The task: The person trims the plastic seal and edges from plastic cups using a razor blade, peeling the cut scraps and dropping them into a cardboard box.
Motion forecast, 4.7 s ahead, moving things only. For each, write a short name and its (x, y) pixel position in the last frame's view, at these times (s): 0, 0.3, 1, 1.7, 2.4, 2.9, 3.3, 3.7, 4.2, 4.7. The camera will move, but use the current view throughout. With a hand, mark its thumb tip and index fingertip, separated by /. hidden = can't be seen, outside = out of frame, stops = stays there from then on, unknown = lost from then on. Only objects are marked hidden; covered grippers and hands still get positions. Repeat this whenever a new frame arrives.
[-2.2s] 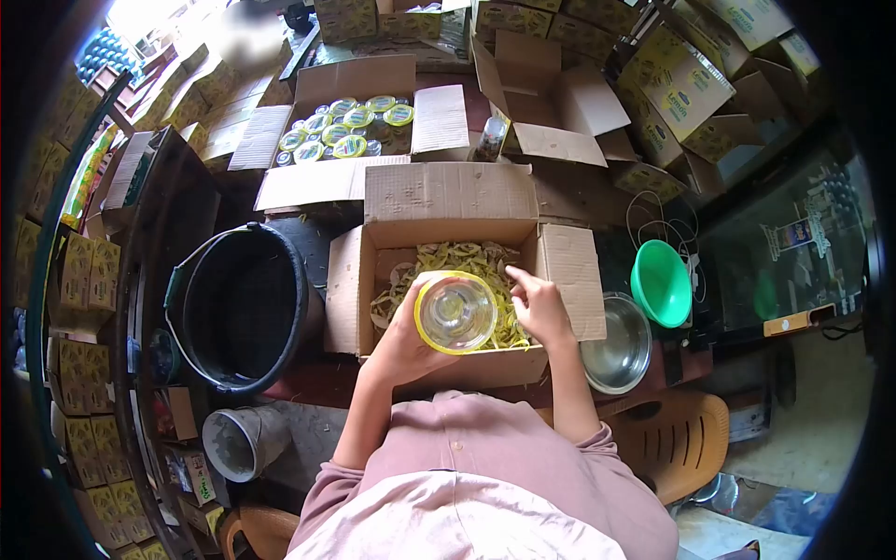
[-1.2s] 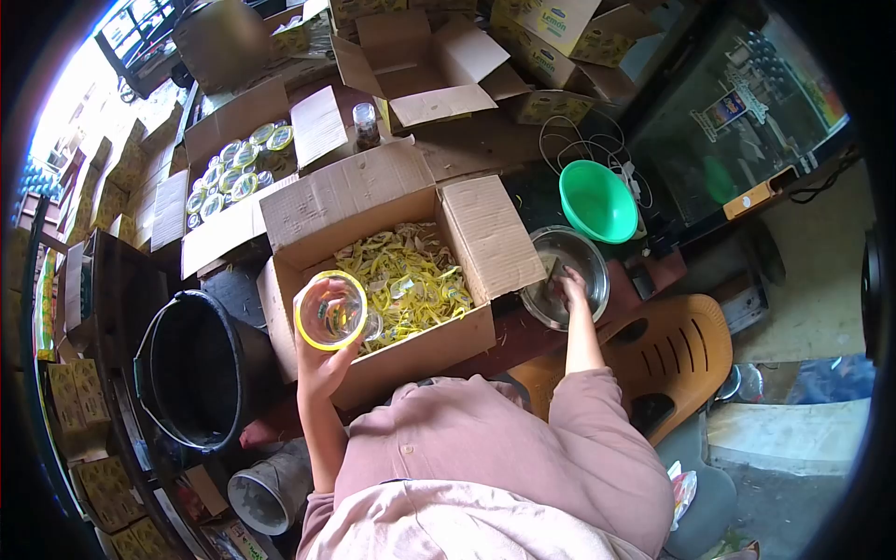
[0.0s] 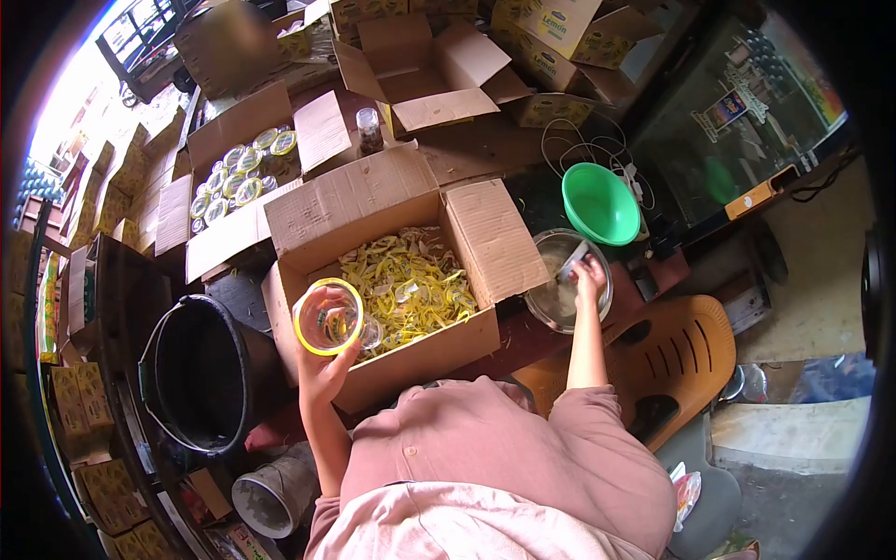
clear plastic cup with yellow rim: (332, 318) (337, 321) (215, 353) (191, 372) (329, 224) (375, 93) (369, 127) (373, 131) (365, 127) (365, 127)
long metal razor blade: (574, 259) (552, 271) hidden hidden hidden hidden hidden hidden hidden hidden
left hand: (359, 340)/(322, 291) (368, 347)/(324, 294) (189, 386)/(186, 340) (180, 397)/(182, 365) (296, 238)/(332, 221) (305, 193)/(310, 191) (308, 218)/(309, 214) (307, 213)/(307, 207) (262, 181)/(249, 173) (276, 196)/(273, 180)
right hand: (572, 261)/(583, 252) (538, 270)/(538, 260) (546, 262)/(540, 256) (570, 272)/(571, 260) (357, 272)/(360, 199) (356, 110)/(370, 91) (363, 153)/(372, 131) (368, 156)/(373, 132) (382, 141)/(396, 99) (483, 170)/(493, 143)

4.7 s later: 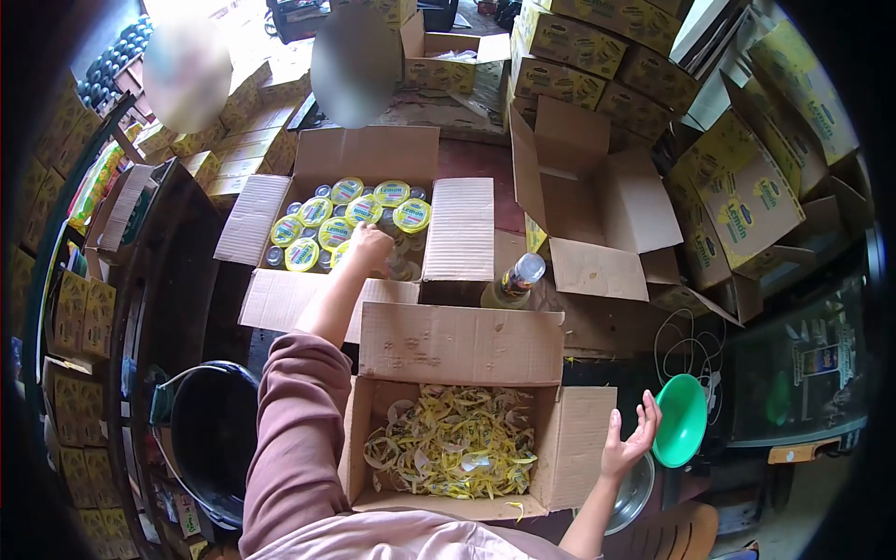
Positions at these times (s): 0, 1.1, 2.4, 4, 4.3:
clear plastic cup with yellow lemon seal: (344, 256) (221, 517) (229, 462) (233, 473) (235, 473)
long metal razor blade: hidden hidden (257, 524) (205, 498) (205, 499)
left hand: (380, 278)/(382, 253) outside/(252, 523) (243, 494)/(207, 471) stops
right hand: (618, 414)/(645, 395) (592, 493)/(599, 484) (277, 531)/(250, 521) (237, 522)/(216, 507) (239, 523)/(216, 508)

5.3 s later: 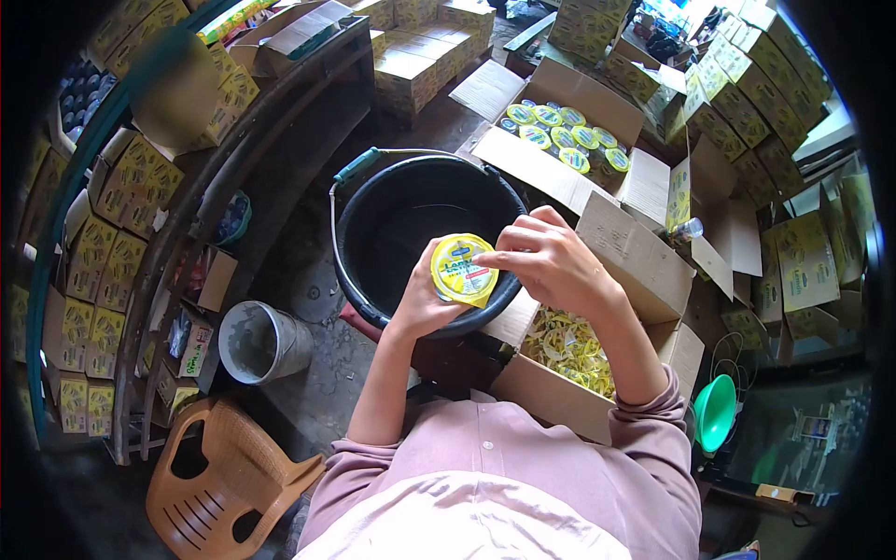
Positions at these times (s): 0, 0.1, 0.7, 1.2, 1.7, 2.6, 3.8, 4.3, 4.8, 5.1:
clear plastic cup with yellow lemon seal: (463, 270) (464, 271) (465, 271) (466, 270) (468, 271) (466, 266) (383, 248) (401, 197) (405, 216) (378, 244)
long metal razor blade: (466, 262) (466, 260) (471, 266) (470, 266) (472, 265) (511, 250) (663, 413) (672, 419) (686, 423) (690, 423)
left hand: (484, 301)/(469, 246) (484, 302)/(471, 248) (483, 303)/(471, 248) (483, 302)/(471, 247) (483, 302)/(473, 247) (483, 294)/(469, 244) (408, 273)/(404, 228) (421, 216)/(420, 174) (400, 263)/(386, 213) (391, 243)/(367, 213)
right hand: (513, 272)/(480, 266) (509, 271)/(478, 266) (511, 278)/(482, 272) (509, 275)/(483, 271) (508, 274)/(484, 272) (556, 259)/(532, 254) (667, 428)/(671, 415) (675, 432)/(680, 420) (685, 438)/(692, 429) (688, 439)/(698, 426)

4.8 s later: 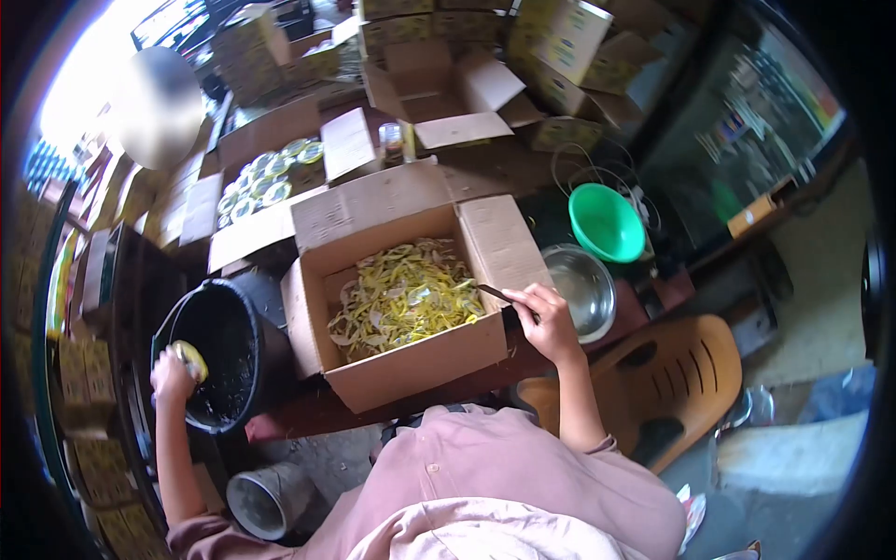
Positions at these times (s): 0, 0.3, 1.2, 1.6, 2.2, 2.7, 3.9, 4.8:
clear plastic cup with yellow lemon seal: (185, 364) (192, 390) (221, 409) (222, 405) (214, 392) (358, 276) (393, 270) (410, 296)
long metal razor blade: (497, 294) (496, 291) (529, 291) (540, 292) (544, 274) (476, 258) (414, 261) (418, 264)
left hand: (204, 391)/(178, 371) (195, 384)/(173, 380) (233, 401)/(207, 402) (235, 403)/(210, 404) (220, 375)/(213, 381) (382, 297)/(344, 262) (408, 294)/(380, 255) (423, 334)/(436, 291)
right hand: (518, 304)/(509, 292) (517, 305)/(509, 286) (546, 305)/(540, 288) (556, 306)/(554, 287) (546, 294)/(553, 271) (474, 263)/(474, 248) (451, 262)/(436, 250) (438, 261)/(420, 231)

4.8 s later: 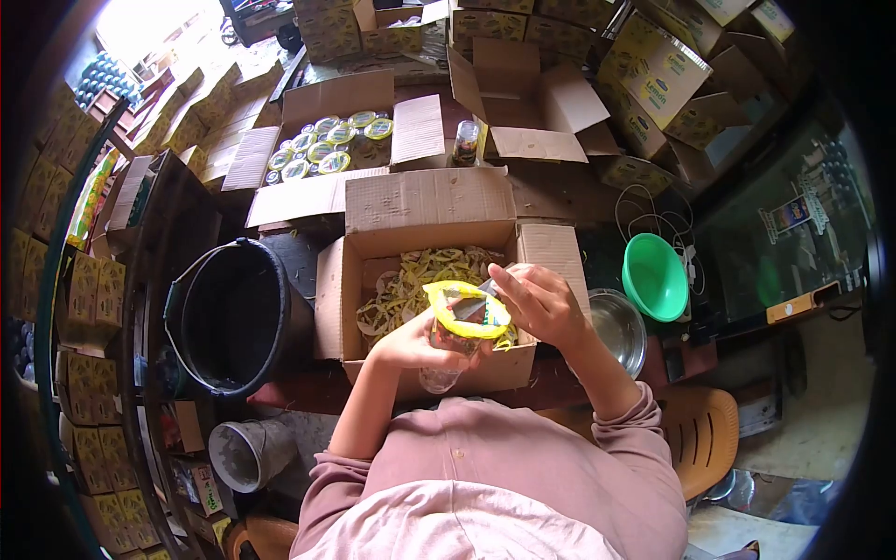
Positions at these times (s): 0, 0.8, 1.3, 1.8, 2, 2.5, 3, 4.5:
clear plastic cup with yellow lemon seal: (461, 325) (464, 284) (470, 321) (461, 332) (459, 320) (468, 291) (477, 310) (460, 341)
long metal razor blade: (479, 295) (488, 262) (478, 291) (476, 285) (471, 282) (489, 265) (507, 260) (490, 237)
left hand: (466, 368)/(489, 326) (465, 315)/(458, 257) (472, 360)/(492, 325) (425, 344)/(495, 341) (430, 331)/(488, 321) (477, 331)/(468, 266) (481, 342)/(483, 284) (421, 363)/(489, 342)
right hand: (499, 295)/(492, 265) (507, 269)/(495, 238) (502, 285)/(494, 260) (496, 287)/(488, 270) (501, 292)/(489, 276) (513, 276)/(498, 252) (509, 286)/(496, 257) (520, 279)/(502, 234)

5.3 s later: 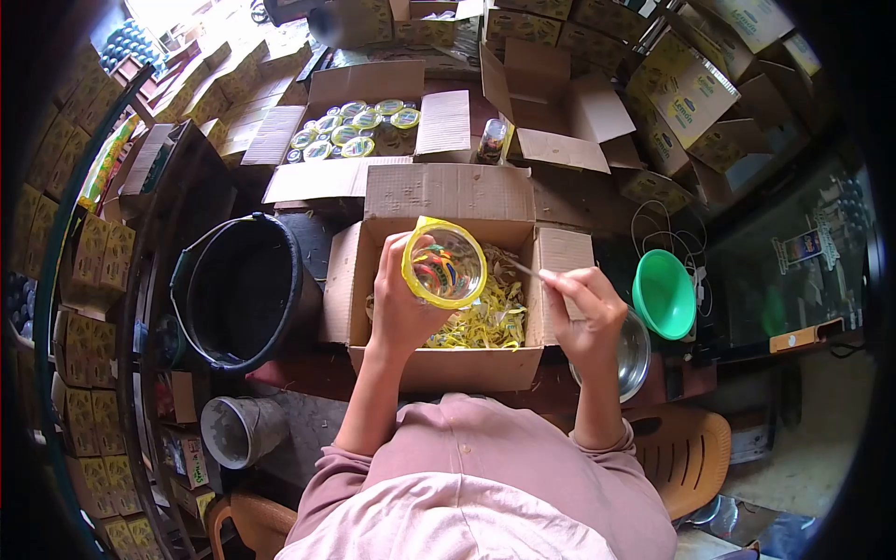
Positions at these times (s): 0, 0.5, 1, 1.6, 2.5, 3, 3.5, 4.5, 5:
clear plastic cup with yellow lemon seal: (444, 266) (446, 270) (461, 274) (456, 269) (464, 277) (467, 277) (453, 270) (459, 292) (460, 293)
long metal razor blade: (522, 269) (472, 288) (476, 266) (511, 274) (478, 285) (479, 275) (545, 253) (520, 282) (520, 286)
left hand: (464, 292)/(428, 242) (453, 287)/(424, 242) (464, 287)/(443, 244) (478, 292)/(434, 240) (473, 294)/(444, 255) (480, 295)/(449, 250) (488, 301)/(438, 244) (490, 325)/(459, 260) (493, 327)/(458, 262)
right hand: (552, 289)/(545, 275) (508, 308)/(499, 291) (513, 287)/(501, 269) (537, 287)/(533, 275) (515, 298)/(505, 287) (511, 289)/(504, 274) (543, 273)/(549, 259) (516, 289)/(522, 274) (515, 292)/(521, 278)

